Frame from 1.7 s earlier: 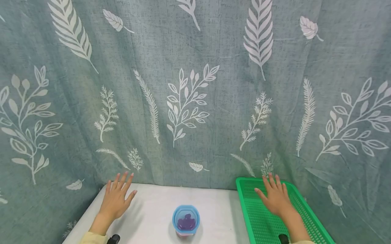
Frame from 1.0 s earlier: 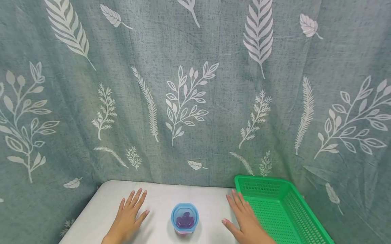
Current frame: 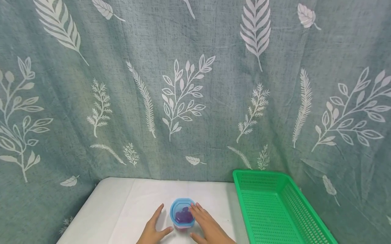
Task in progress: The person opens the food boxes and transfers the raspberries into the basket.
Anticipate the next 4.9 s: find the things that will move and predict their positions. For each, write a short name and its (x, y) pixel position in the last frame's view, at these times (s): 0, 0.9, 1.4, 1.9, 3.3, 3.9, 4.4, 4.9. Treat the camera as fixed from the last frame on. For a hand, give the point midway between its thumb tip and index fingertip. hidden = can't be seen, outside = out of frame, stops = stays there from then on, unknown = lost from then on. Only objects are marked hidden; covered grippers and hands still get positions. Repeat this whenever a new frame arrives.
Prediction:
blue plastic lid: (183, 211) (184, 212) (182, 212) (183, 212) (183, 211) (183, 205) (186, 197) (193, 184)
left hand: (174, 212) (186, 209) stops
right hand: (194, 216) (191, 213) (190, 215) (192, 216) (191, 214) (193, 207) (197, 194) (203, 180)

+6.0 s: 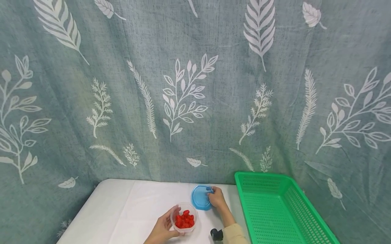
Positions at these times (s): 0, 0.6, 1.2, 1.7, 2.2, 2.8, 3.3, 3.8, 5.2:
right hand: (215, 188) (214, 189) (212, 187) (205, 181) (192, 195) (189, 212) (186, 218) (186, 218) (196, 209)

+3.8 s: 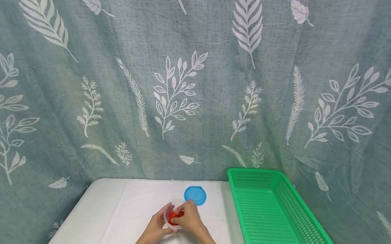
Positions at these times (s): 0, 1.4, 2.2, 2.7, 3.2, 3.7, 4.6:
red raspberry: hidden (184, 208) (220, 197) (243, 179) (248, 178) (251, 188) (254, 193)
right hand: (180, 215) (189, 205) (223, 194) (245, 178) (250, 177) (254, 187) (252, 172)

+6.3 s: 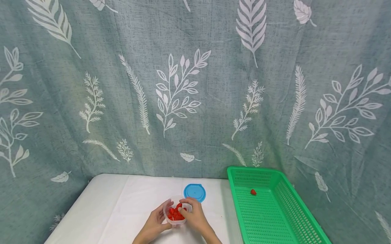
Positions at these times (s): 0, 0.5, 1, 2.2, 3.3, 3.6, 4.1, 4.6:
red raspberry: hidden hidden hidden hidden (178, 203) (178, 208) (190, 207) (209, 194)
right hand: (184, 203) (180, 205) (182, 204) (180, 207) (181, 200) (182, 203) (193, 204) (213, 190)

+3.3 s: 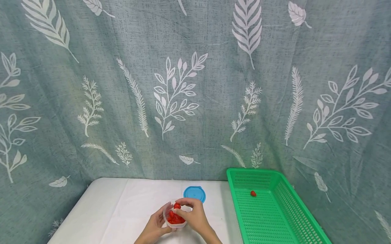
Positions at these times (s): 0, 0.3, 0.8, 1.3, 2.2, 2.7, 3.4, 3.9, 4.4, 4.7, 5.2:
red raspberry: (177, 206) (177, 211) (188, 210) (207, 195) (243, 160) (242, 175) (243, 192) (250, 201) stops
right hand: (180, 202) (181, 206) (193, 206) (212, 192) (246, 159) (245, 172) (246, 190) (248, 190) (237, 167) (218, 171) (195, 196)

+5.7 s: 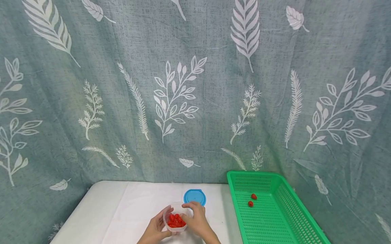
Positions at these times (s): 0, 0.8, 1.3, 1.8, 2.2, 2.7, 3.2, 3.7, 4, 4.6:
right hand: (187, 208) (180, 212) (180, 215) (180, 214) (178, 216) (177, 214) (178, 215) (179, 215) (180, 211) (184, 205)

